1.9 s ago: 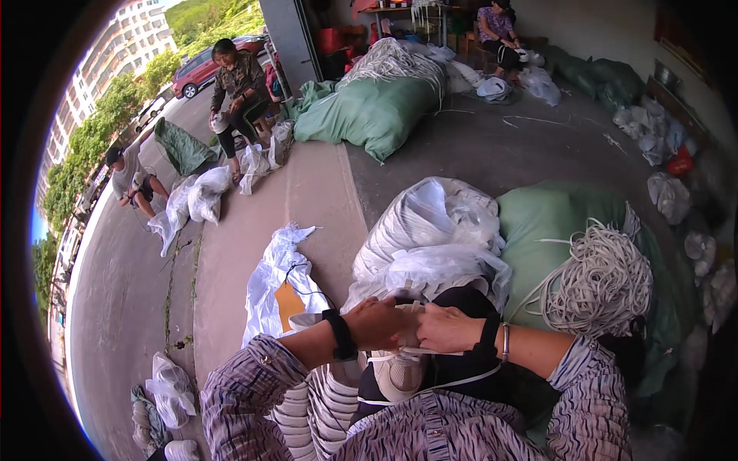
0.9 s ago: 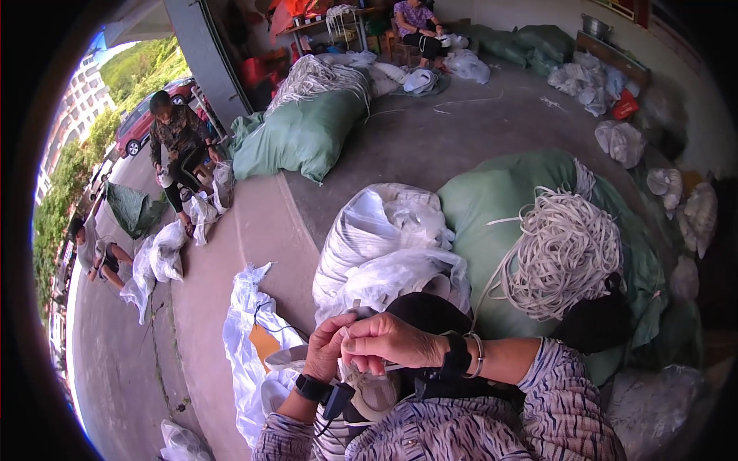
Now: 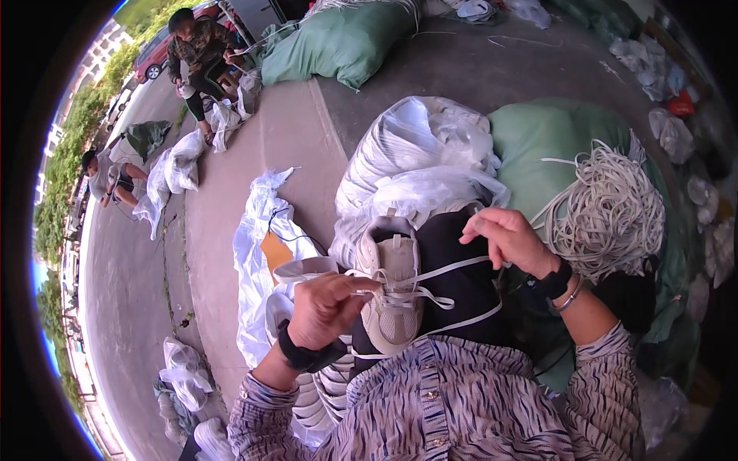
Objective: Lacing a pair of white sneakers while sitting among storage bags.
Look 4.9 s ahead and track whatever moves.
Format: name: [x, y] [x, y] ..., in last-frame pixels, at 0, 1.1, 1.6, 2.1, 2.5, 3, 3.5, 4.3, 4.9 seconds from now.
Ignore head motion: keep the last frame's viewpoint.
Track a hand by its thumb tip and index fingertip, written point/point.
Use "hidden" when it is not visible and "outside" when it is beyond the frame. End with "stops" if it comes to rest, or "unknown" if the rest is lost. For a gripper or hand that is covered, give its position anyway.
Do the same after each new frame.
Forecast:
white shoelace: [413, 286] [409, 287] [405, 284] [396, 285] [399, 288] [413, 291] [407, 291] [394, 288] [400, 290]
left hand: [365, 299]/[374, 282] [358, 296]/[351, 288] [340, 284]/[337, 278] [364, 285]/[358, 280] [363, 287]/[359, 280] [367, 288]/[359, 281] [378, 290]/[368, 282] [259, 271]/[255, 270] [372, 288]/[374, 269]
right hand: [478, 222]/[469, 234] [444, 259]/[441, 261] [437, 314]/[439, 312] [407, 304]/[416, 293] [413, 311]/[420, 301] [466, 298]/[467, 294] [466, 309]/[466, 302] [446, 288]/[443, 284] [428, 264]/[430, 262]

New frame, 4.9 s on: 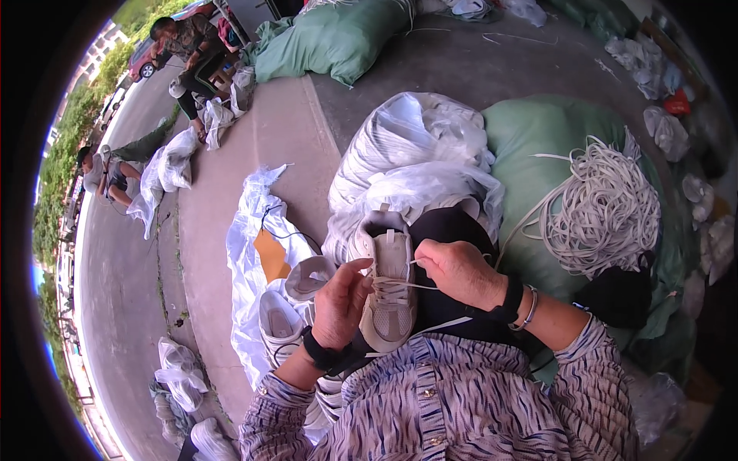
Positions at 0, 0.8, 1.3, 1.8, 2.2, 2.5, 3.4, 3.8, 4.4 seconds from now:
white shoelace: [393, 286] [388, 290] [388, 291] [391, 294] [399, 290] [392, 289] [402, 287] [407, 285] [412, 286]
left hand: [366, 283]/[368, 265] [351, 274]/[354, 260] [364, 280]/[360, 283] [364, 274]/[386, 254] [381, 279]/[383, 262] [377, 272]/[388, 263] [370, 272]/[370, 268] [380, 272]/[385, 256] [392, 269]/[390, 267]
right hand: [421, 259]/[424, 257] [424, 281]/[425, 281] [424, 279]/[425, 278] [409, 272]/[405, 269] [410, 275]/[409, 268] [411, 279]/[406, 271] [413, 240]/[405, 242] [423, 229]/[416, 222] [422, 241]/[419, 240]

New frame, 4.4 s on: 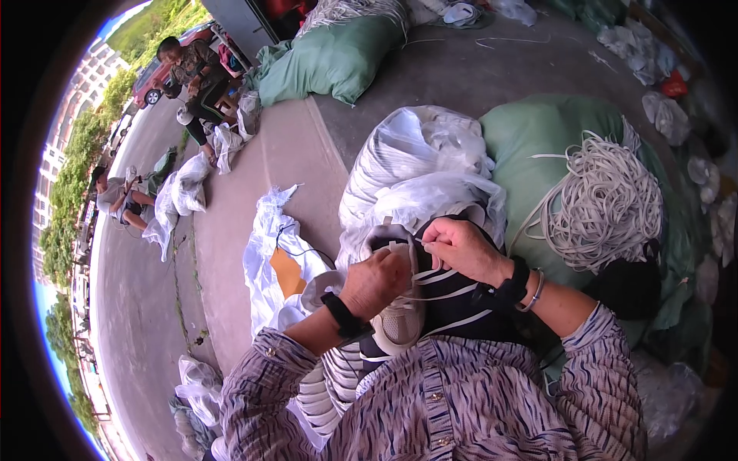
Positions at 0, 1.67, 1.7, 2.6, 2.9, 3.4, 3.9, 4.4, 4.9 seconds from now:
white shoelace: [421, 290] [409, 294] [409, 294] [399, 289] [401, 286] stops
left hand: [402, 275]/[400, 273] [388, 281]/[388, 274] [388, 281]/[388, 274] [343, 264]/[365, 270] [309, 257]/[326, 249] [241, 268]/[258, 259] [366, 297]/[361, 293] [384, 290]/[374, 274] [360, 278]/[356, 281]
right hand: [427, 247]/[425, 246] [413, 272]/[416, 272] [410, 273]/[413, 273] [422, 287]/[426, 286] [440, 300]/[443, 308] [604, 200]/[599, 203] [454, 249]/[434, 248] [495, 241]/[497, 245] [434, 305]/[425, 294]

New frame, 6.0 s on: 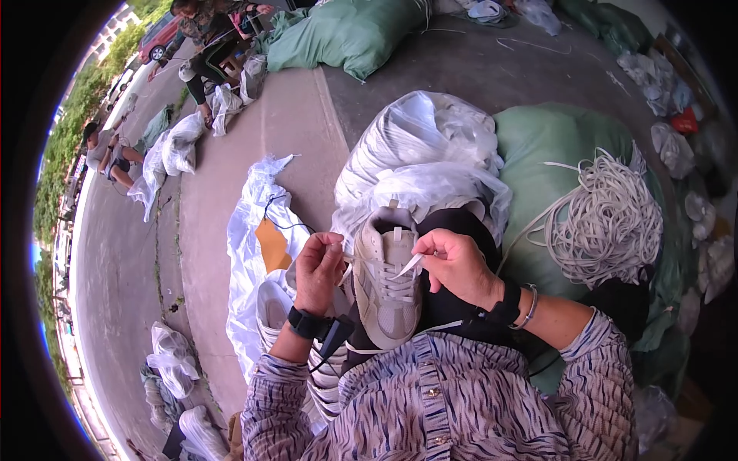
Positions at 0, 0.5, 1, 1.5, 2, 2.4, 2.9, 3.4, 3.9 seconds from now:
left hand: [337, 241]/[340, 239] [275, 227]/[276, 224] [308, 274]/[310, 268] [383, 273]/[385, 263] [371, 265]/[372, 258] [341, 267]/[342, 246] [366, 272]/[367, 278] [367, 272]/[364, 268] [374, 269]/[370, 272]
right hand: [419, 261]/[417, 256] [416, 256]/[413, 256] [485, 262]/[479, 271] [452, 243]/[441, 231] [435, 235]/[425, 233] [432, 249]/[426, 236] [429, 263]/[430, 266] [428, 270]/[430, 269] [432, 270]/[431, 267]

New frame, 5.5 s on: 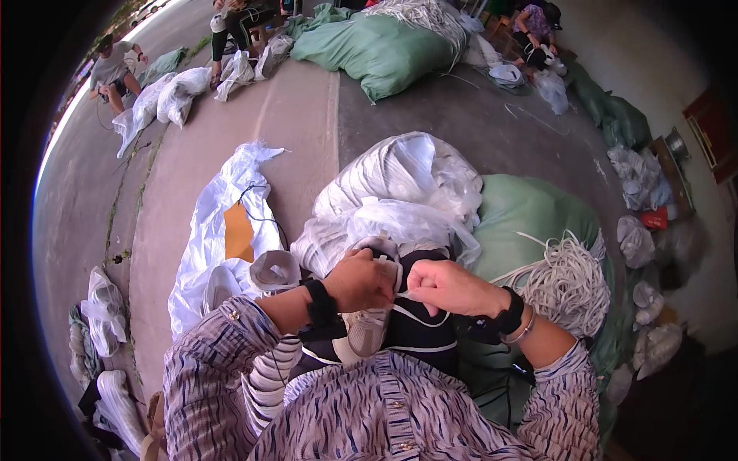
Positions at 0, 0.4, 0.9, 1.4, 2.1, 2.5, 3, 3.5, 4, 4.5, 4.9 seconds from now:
white shoelace: [394, 302] [398, 290] [369, 301] [381, 292] [400, 287] [396, 291] [368, 295] [372, 297] stops
left hand: [387, 303]/[383, 299] [360, 284]/[371, 270] [347, 290]/[353, 277] [370, 294]/[365, 287] [377, 277]/[378, 273] [350, 195]/[362, 216] [147, 236]/[151, 228] [339, 268]/[348, 261] [353, 292]/[349, 298] [352, 284]/[351, 293] [354, 284]/[349, 287]
right hand: [419, 281]/[418, 277] [613, 222]/[597, 212] [359, 284]/[356, 279] [407, 286]/[409, 291] [671, 246]/[672, 246] [676, 269]/[669, 265] [535, 280]/[531, 288] [405, 289]/[407, 289] stops

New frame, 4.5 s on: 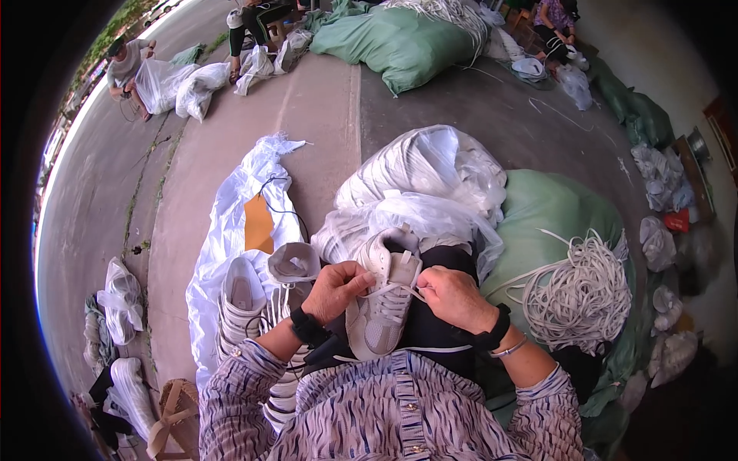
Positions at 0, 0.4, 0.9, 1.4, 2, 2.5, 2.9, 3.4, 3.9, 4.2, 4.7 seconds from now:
left hand: [372, 278]/[370, 287] [374, 277]/[369, 280] [374, 278]/[384, 264] [402, 244]/[400, 253] [398, 247]/[402, 244] [383, 221]/[394, 238] [285, 212]/[298, 213] [217, 193]/[230, 189] [209, 202]/[219, 196] [227, 202]/[237, 196] [343, 247]/[347, 254]
right hand: [424, 285]/[424, 286] [426, 288]/[426, 286] [423, 284]/[417, 278] [413, 279]/[416, 275] [391, 266]/[395, 270] [570, 247]/[549, 243] [485, 253]/[482, 253] [426, 278]/[428, 280] [424, 280]/[429, 283] [421, 278]/[426, 277] [420, 284]/[416, 273]

